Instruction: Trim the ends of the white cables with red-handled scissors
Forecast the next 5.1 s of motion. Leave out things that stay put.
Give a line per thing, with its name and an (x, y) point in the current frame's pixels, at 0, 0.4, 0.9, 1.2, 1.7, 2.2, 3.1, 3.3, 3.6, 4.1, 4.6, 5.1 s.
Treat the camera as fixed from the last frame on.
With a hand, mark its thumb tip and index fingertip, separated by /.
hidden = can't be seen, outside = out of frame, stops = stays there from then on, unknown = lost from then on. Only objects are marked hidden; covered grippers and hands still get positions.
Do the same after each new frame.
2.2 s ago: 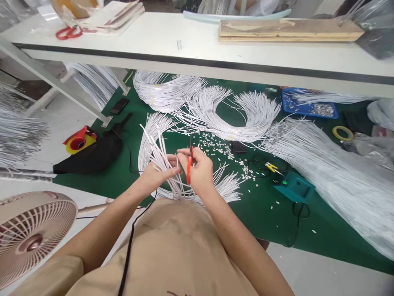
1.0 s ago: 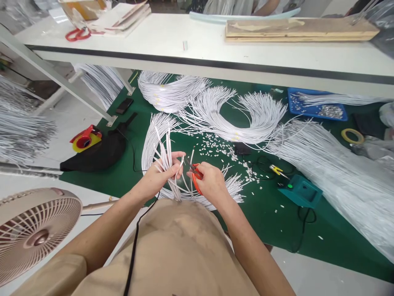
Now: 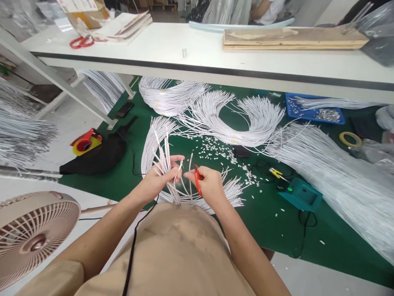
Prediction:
red-handled scissors: (198, 177) (199, 167) (189, 174) (188, 173) (203, 168) (198, 175) (185, 180) (189, 184) (195, 180) (206, 160) (194, 171) (193, 175)
bunch of white cables: (166, 169) (164, 169) (162, 169) (162, 169) (165, 172) (160, 170) (160, 162) (158, 163) (156, 163) (165, 167) (161, 167) (164, 171)
left hand: (180, 167)/(184, 157) (183, 169)/(183, 162) (182, 167)/(181, 166) (179, 166)/(181, 167) (183, 169)/(183, 180) (181, 170)/(178, 166) (174, 165)/(173, 158) (171, 172)/(172, 160) (169, 155)/(174, 152) (180, 165)/(178, 161) (182, 166)/(180, 163) (185, 170)/(183, 166)
right hand: (187, 172)/(190, 179) (186, 162)/(184, 165) (187, 172)/(192, 179) (188, 172)/(191, 177) (188, 167)/(183, 166) (187, 168)/(186, 174) (180, 180)/(181, 182) (181, 179)/(181, 182) (185, 176)/(185, 181) (190, 155)/(186, 156) (188, 170)/(194, 175) (190, 173)/(196, 178)

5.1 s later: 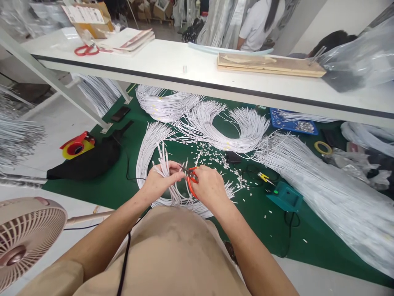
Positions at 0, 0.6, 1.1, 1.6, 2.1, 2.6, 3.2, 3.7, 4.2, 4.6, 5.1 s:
red-handled scissors: (191, 177) (191, 178) (201, 170) (201, 172) (204, 171) (198, 174) (191, 175) (192, 175) (192, 176) (199, 170) (188, 168)
left hand: (184, 172)/(183, 169) (184, 170)/(184, 176) (184, 170)/(183, 178) (187, 173)/(185, 181) (186, 171)/(185, 178) (183, 166)/(183, 169) (183, 166)/(182, 172) (183, 167)/(182, 166) (184, 168)/(181, 167) (184, 167)/(183, 162) (187, 173)/(190, 172)
right hand: (189, 175)/(194, 180) (190, 177)/(194, 180) (189, 169)/(185, 167) (189, 171)/(186, 170) (191, 167)/(187, 168) (193, 167)/(191, 169) (193, 172)/(194, 176) (193, 172)/(195, 173) (190, 175)/(196, 178) (192, 167)/(195, 173) (182, 162)/(179, 164)

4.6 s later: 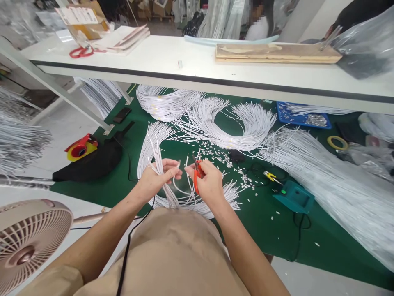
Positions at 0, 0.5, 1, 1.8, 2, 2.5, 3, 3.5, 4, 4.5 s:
red-handled scissors: (197, 172) (185, 170) (190, 169) (192, 167) (192, 171) (189, 174) (187, 175) (198, 168) (198, 168) (194, 170)
bunch of white cables: (160, 170) (167, 175) (159, 174) (158, 172) (157, 172) (156, 172) (156, 173) (159, 174) (161, 172) (162, 171)
left hand: (180, 169)/(180, 164) (183, 175)/(188, 174) (167, 158)/(177, 161) (176, 167)/(175, 161) (174, 167)/(175, 162) (176, 169)/(175, 164) (175, 167)/(177, 171) (179, 170)/(180, 170) (179, 171)/(179, 172) (178, 169)/(174, 165)
right hand: (189, 168)/(193, 175) (178, 163)/(175, 165) (179, 165)/(178, 169) (180, 162)/(177, 163) (184, 168)/(185, 169) (185, 173)/(190, 177) (185, 173)/(190, 178) (183, 164)/(180, 163) (183, 164)/(177, 163) (180, 166)/(181, 170)

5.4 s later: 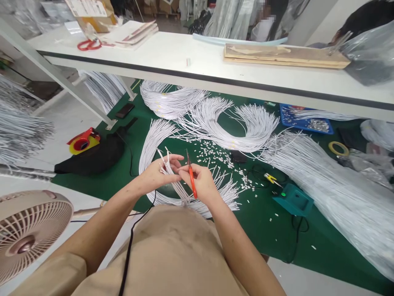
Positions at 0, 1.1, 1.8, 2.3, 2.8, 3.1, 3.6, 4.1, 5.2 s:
red-handled scissors: (191, 174) (189, 175) (201, 163) (190, 171) (189, 172) (188, 174) (188, 174) (203, 169) (196, 167)
bunch of white cables: (169, 171) (158, 163) (167, 171) (163, 169) (161, 169) (161, 170) (161, 170) stops
left hand: (182, 176)/(184, 159) (171, 153)/(174, 151) (185, 169)/(186, 162) (180, 167)/(181, 162) (182, 168)/(179, 164) (180, 167)/(178, 165) (177, 164)/(180, 167) (182, 166)/(184, 171) (183, 170)/(178, 163)
right hand: (181, 174)/(178, 173) (181, 172)/(179, 174) (185, 161)/(183, 161) (187, 170)/(190, 173) (191, 171)/(193, 176) (185, 172)/(191, 177) (186, 173)/(191, 176) (190, 166)/(187, 166) (187, 161)/(185, 162)

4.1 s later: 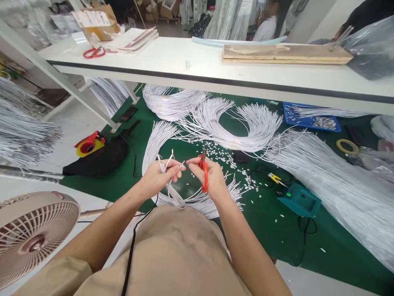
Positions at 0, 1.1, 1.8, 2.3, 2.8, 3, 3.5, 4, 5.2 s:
red-handled scissors: (204, 169) (197, 167) (190, 168) (200, 163) (191, 172) (190, 173) (190, 172) (199, 167) (201, 167)
left hand: (183, 166)/(185, 171) (184, 169)/(179, 163) (181, 167)/(180, 159) (184, 168)/(183, 160) (182, 164)/(180, 163) (181, 164)/(180, 163) (180, 163)/(180, 168) (183, 166)/(182, 169) (181, 172)/(179, 156)
right hand: (190, 166)/(188, 166) (188, 161)/(186, 162) (183, 160)/(182, 164) (184, 160)/(182, 163) (187, 171)/(193, 177) (188, 172)/(194, 179) (189, 171)/(193, 175) (184, 164)/(182, 162) (191, 158)/(189, 157)

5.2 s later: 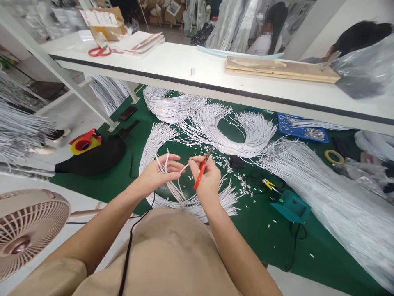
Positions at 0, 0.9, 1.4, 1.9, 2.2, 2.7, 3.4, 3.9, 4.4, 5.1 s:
red-handled scissors: (202, 170) (195, 169) (198, 171) (191, 178) (200, 175) (195, 180) stops
left hand: (182, 174)/(180, 159) (183, 168)/(184, 160) (180, 166)/(182, 161) (183, 172)/(182, 169) (185, 174)/(185, 173) (183, 177)/(188, 176) (188, 171)/(189, 170) stops
right hand: (193, 161)/(190, 160) (182, 162)/(181, 165) (188, 163)/(188, 164) (187, 176)/(191, 180) (187, 170)/(185, 168) (185, 171)/(182, 171) (190, 179)/(195, 186) (188, 181)/(194, 188) (191, 180)/(196, 186) (192, 180)/(197, 187)

